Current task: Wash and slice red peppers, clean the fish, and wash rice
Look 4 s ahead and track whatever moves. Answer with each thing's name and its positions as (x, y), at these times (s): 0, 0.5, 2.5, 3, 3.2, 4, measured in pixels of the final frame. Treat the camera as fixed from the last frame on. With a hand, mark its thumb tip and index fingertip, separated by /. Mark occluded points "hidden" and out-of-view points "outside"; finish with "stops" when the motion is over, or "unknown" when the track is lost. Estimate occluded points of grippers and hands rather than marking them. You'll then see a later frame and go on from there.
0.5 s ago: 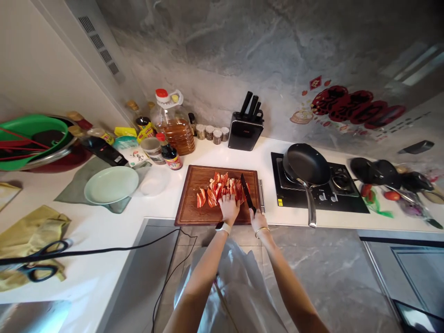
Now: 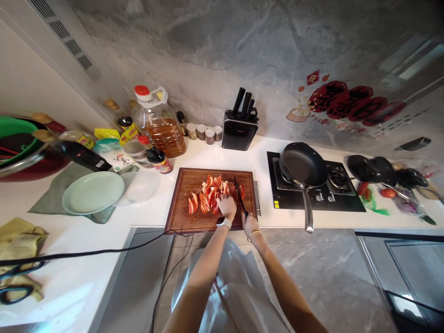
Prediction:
black cleaver: (239, 196) (248, 191) (244, 190) stops
black dish drawer: hidden hidden (296, 225) (296, 225) (295, 224) (299, 252)
right hand: (242, 213)/(245, 216) (254, 205)/(251, 214) (290, 244)/(291, 247) (300, 231)/(302, 231) (297, 223)/(299, 224) (303, 254)/(306, 258)

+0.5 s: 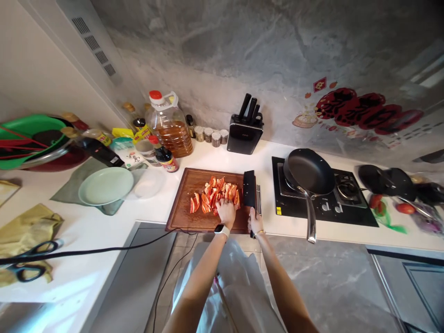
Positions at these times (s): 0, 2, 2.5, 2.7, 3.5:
black dish drawer: hidden (301, 235) (301, 235) (299, 234) (302, 264)
left hand: (237, 203)/(233, 201) (231, 225)/(232, 217) (281, 250)/(280, 245) (283, 243)/(284, 238) (294, 250)/(293, 247)
right hand: (255, 209)/(251, 218) (291, 255)/(292, 258) (305, 242)/(306, 243) (301, 233)/(304, 234) (307, 268)/(309, 272)

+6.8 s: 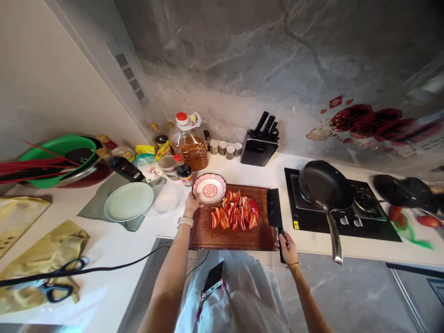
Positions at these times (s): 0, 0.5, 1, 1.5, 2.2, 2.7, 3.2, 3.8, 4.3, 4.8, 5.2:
black cleaver: (275, 213) (264, 224) (251, 234) (233, 203) (260, 200) (252, 213) (256, 218) (259, 226) (240, 231) (240, 224) (228, 198)
sliced red peppers: (235, 212) (234, 212) (233, 210) (224, 201) (226, 211) (231, 215) (232, 217) (234, 220) (232, 217) (235, 198) (211, 187)
right hand: (279, 235)/(278, 234) (270, 246)/(267, 249) (256, 246)/(253, 250) (240, 214)/(238, 216) (268, 218)/(267, 213) (270, 226)/(266, 219) (273, 239)/(270, 234) (271, 246)/(266, 251) (246, 253)/(242, 258) (244, 240)/(240, 240) (237, 215)/(236, 215)

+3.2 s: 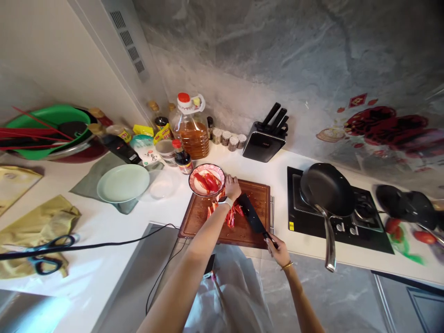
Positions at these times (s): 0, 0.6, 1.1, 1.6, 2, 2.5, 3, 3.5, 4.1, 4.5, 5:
black cleaver: (251, 216) (254, 223) (234, 227) (234, 220) (224, 192) (238, 190) (250, 206) (250, 209) (260, 228) (256, 240) (237, 226)
sliced red peppers: (228, 211) (229, 215) (227, 211) (232, 193) (209, 179) (211, 180) (210, 180) (206, 180) stops
left hand: (235, 186)/(236, 178) (235, 206)/(237, 198) (229, 213)/(224, 200) (235, 202)/(229, 189) (209, 178)/(204, 169) (218, 182)/(212, 167) (213, 184)/(212, 178) (213, 201)/(211, 203) (241, 198)/(238, 189) (236, 207)/(239, 199) (234, 225)/(236, 210)
right hand: (267, 239)/(263, 233) (264, 246)/(258, 249) (238, 250)/(233, 253) (237, 237)/(233, 236) (232, 211)/(232, 210) (246, 212)/(244, 212) (257, 228)/(254, 231) (257, 231)/(254, 236) (265, 256)/(261, 255) (258, 269)/(251, 274) (239, 253)/(231, 259)

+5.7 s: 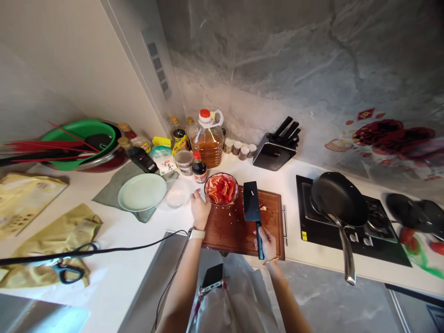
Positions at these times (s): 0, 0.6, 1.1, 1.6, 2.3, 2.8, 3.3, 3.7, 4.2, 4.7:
black cleaver: (252, 204) (264, 211) (261, 212) (250, 200) (238, 204) (273, 233) (253, 233) (242, 231) (235, 228) (229, 229)
sliced red peppers: (221, 189) (229, 172) (233, 167) stops
pink patterned bowl: (221, 190) (228, 173) (233, 168) stops
left hand: (210, 194)/(205, 188) (220, 180)/(220, 179) (223, 174)/(223, 173) (209, 208)/(208, 201) (206, 225)/(203, 216) (224, 219)/(217, 207) (226, 221)/(221, 207) (235, 226)/(228, 210) (232, 223)/(227, 207) (223, 222)/(221, 207)
right hand: (259, 227)/(255, 232) (271, 234)/(266, 236) (266, 237)/(266, 230) (262, 220)/(261, 213) (258, 217)/(254, 211) (282, 261)/(274, 267) (255, 261)/(248, 267) (240, 256)/(235, 262) (232, 256)/(228, 261) (232, 257)/(227, 265)

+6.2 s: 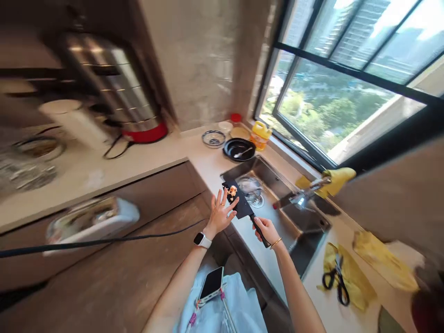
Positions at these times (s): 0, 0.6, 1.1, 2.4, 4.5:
black cleaver: (240, 203) (113, 212) (89, 213) (178, 196) (279, 198)
pepper seeds and scraps: (232, 192) (85, 215) hidden hidden hidden
left hand: (235, 211)/(238, 199) (114, 218)/(114, 207) (73, 226)/(72, 224) (133, 197)/(140, 195) (272, 188)/(271, 191)
right hand: (255, 218)/(254, 229) (129, 211)/(145, 216) (106, 207)/(118, 210) (184, 211)/(188, 217) (276, 200)/(276, 202)

